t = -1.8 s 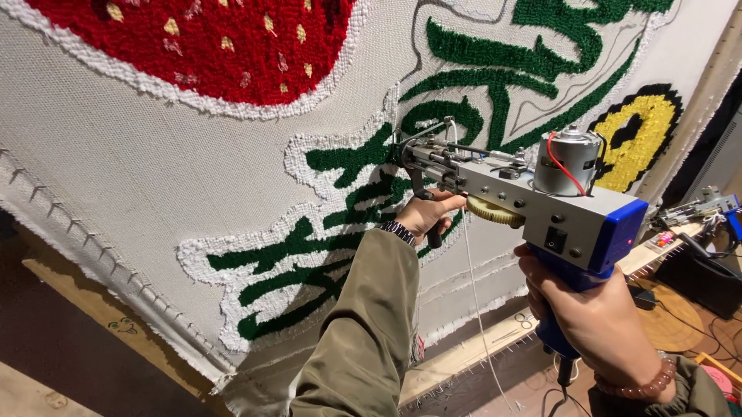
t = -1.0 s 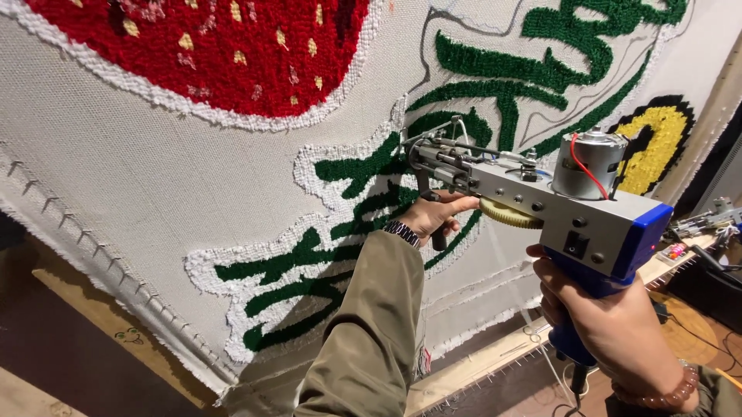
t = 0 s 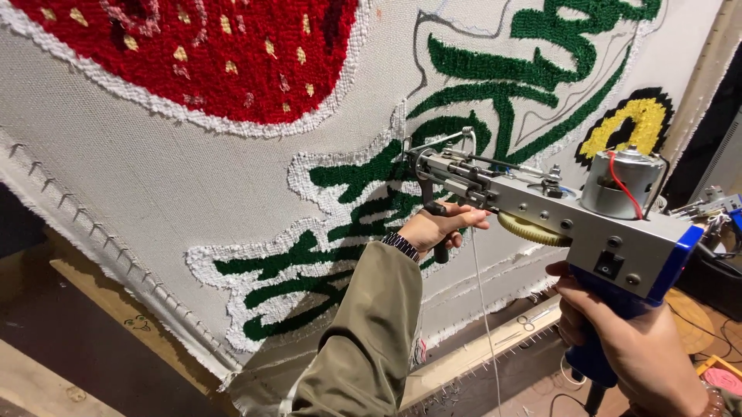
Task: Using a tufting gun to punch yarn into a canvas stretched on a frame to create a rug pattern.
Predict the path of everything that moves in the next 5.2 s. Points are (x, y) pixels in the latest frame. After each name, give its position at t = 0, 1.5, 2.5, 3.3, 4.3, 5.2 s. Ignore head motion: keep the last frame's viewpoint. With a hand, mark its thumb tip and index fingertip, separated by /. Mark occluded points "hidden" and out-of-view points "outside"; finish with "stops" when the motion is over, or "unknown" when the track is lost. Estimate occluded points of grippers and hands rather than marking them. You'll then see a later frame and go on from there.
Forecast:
silver and blue tufting gun: (582, 227) (539, 207) (541, 197) (549, 188) (560, 173) (681, 194)
left hand: (482, 214)/(486, 216) (465, 196)/(469, 199) (468, 187)/(460, 189) (469, 178)/(465, 185) (471, 171)/(473, 166) (523, 189)/(529, 190)
right hand: (559, 284)/(545, 278) (524, 269)/(530, 245) (534, 257)/(536, 228) (543, 256)/(553, 224) (551, 242)/(544, 211) (647, 267)/(613, 240)

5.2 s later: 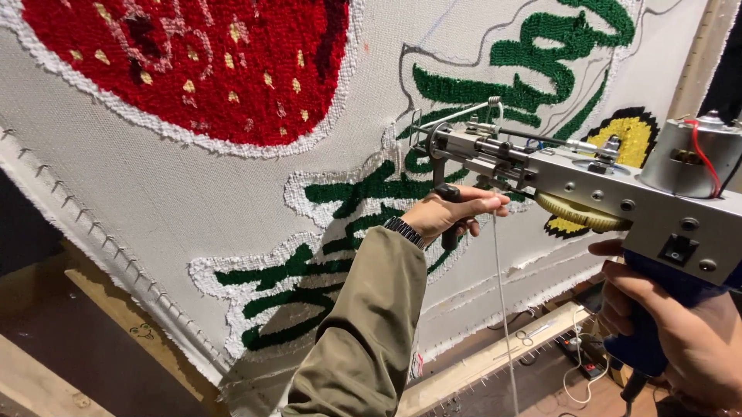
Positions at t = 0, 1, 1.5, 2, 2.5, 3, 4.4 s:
silver and blue tufting gun: (638, 206) (578, 236) (553, 227) (524, 231) (514, 227) (518, 219) (529, 197)
left hand: (498, 202)/(506, 203) (482, 241)/(490, 239) (472, 229)/(478, 230) (459, 222)/(449, 224) (454, 216)/(444, 226) (455, 207)/(462, 215) (454, 188)/(461, 191)
right hand: (610, 274)/(582, 250) (571, 299)/(564, 284) (554, 290)/(560, 275) (524, 295)/(544, 269) (513, 290)/(531, 262) (515, 277)/(514, 247) (515, 254)/(513, 236)

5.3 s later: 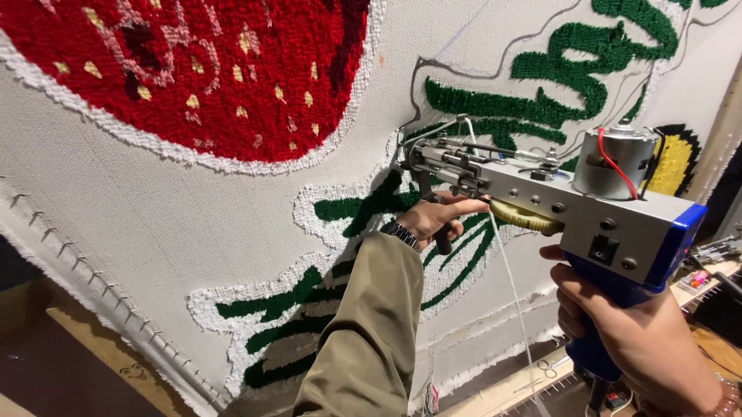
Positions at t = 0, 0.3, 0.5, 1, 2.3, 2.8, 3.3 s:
silver and blue tufting gun: (576, 213) (629, 225) (675, 230) (737, 251) (555, 316) (550, 314) (557, 338)
left hand: (488, 201)/(486, 211) (498, 218)/(509, 217) (516, 224)/(526, 224) (546, 250)/(548, 241) (441, 353)/(452, 374) (440, 358)/(443, 373) (450, 367)/(451, 398)
right hand: (568, 283)/(559, 255) (611, 296)/(605, 294) (645, 304)/(620, 288) (696, 314)/(652, 305) unknown

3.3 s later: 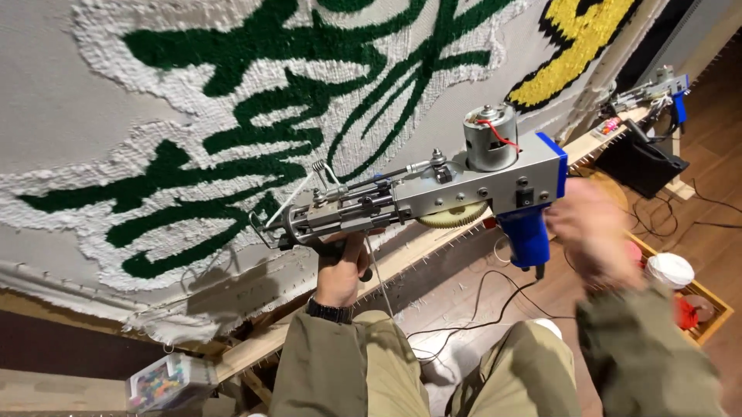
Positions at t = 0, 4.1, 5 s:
silver and blue tufting gun: (470, 192) (404, 208) (445, 208)
left hand: (361, 231)/(362, 259) (322, 249)/(328, 280) (339, 241)/(346, 259)
right hand: (547, 193)/(544, 189) outside/(727, 315) (474, 243)/(472, 251)

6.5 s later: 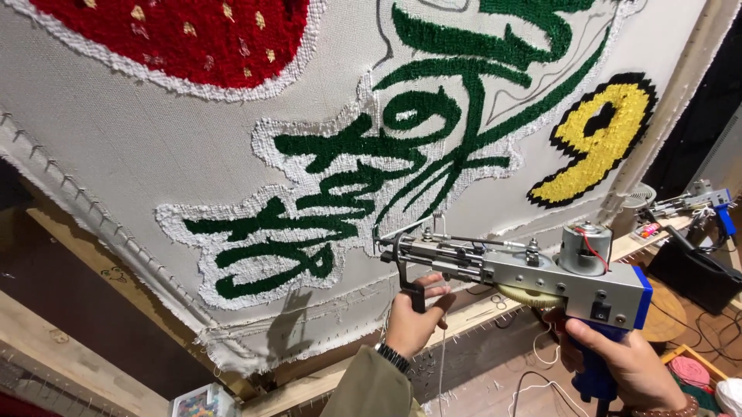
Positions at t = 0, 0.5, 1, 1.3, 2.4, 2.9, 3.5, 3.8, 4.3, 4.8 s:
silver and blue tufting gun: (566, 285) (583, 231) (608, 127) (596, 125) (573, 252) (581, 266) (588, 222) (568, 197) (556, 188) (575, 193)
left hand: (450, 301)/(442, 277) (461, 228)/(449, 220) (473, 150)/(474, 149) (466, 149)/(468, 147) (469, 239)/(462, 241) (460, 246)/(458, 239) (459, 194)/(464, 197) (453, 180)/(454, 192) (449, 174)/(449, 188) (452, 181)/(447, 187)
right hand: (567, 320)/(571, 340) (588, 296)/(578, 284) (603, 199)/(575, 188) (591, 197)/(565, 188) (569, 303)/(572, 329) (581, 311)/(581, 289) (582, 279)/(583, 256) (558, 257)/(555, 234) (545, 245)/(535, 224) (550, 244)/(544, 244)

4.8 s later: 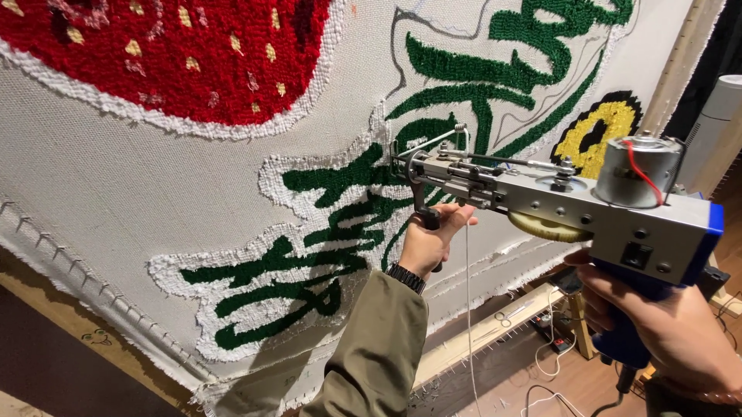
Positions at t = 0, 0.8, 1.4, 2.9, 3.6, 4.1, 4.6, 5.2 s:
silver and blue tufting gun: (602, 221) (595, 217) (587, 215) (520, 210) (518, 196) (524, 191) (525, 187) (534, 176)
left hand: (466, 210)/(460, 216) (466, 210)/(462, 216) (464, 206)/(463, 215) (444, 195)/(442, 198) (441, 187)/(438, 188) (441, 179)/(440, 182) (441, 178)/(441, 181) (443, 169)/(443, 169)
right hand: (584, 277)/(574, 275) (582, 280)/(562, 269) (569, 273)/(560, 270) (522, 278)/(583, 256) (515, 267)/(547, 232) (511, 249)/(507, 229) (506, 242)/(505, 234) (508, 234)/(505, 225)

